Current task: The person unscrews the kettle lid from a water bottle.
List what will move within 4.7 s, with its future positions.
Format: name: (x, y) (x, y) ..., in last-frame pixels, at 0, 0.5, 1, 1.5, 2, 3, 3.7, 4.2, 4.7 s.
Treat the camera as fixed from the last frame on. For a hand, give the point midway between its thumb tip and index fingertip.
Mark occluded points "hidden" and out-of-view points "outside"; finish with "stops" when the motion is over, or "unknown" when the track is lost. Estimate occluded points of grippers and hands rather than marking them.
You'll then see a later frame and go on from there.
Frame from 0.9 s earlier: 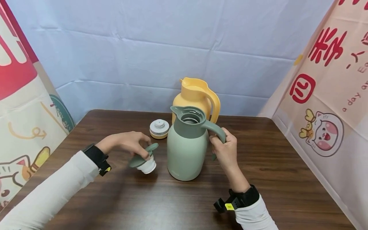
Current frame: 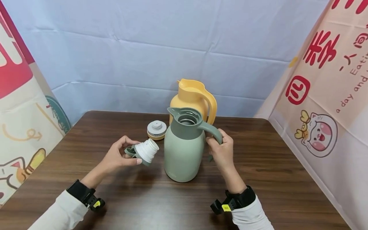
green thermos kettle: (185, 146) (184, 146) (184, 145) (184, 145) (184, 145) (184, 145) (201, 148) (216, 148) (227, 147)
green and white kettle lid: (144, 152) (138, 155) (140, 158) (142, 160) (139, 164) (139, 169) (153, 167) (168, 164) (182, 159)
left hand: (142, 153) (141, 157) (142, 161) (143, 162) (142, 164) (140, 171) (153, 168) (166, 163) (182, 160)
right hand: (216, 140) (216, 140) (216, 141) (216, 141) (216, 140) (216, 140) (236, 143) (253, 143) (265, 142)

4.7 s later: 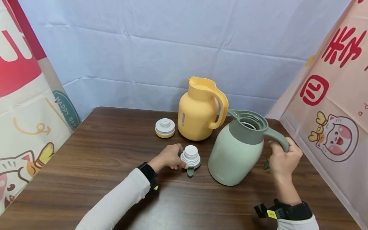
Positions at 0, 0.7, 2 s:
green thermos kettle: (238, 148) (255, 141) hidden
green and white kettle lid: (190, 158) (212, 151) hidden
left hand: (190, 159) (209, 153) unknown
right hand: (280, 145) (298, 139) unknown

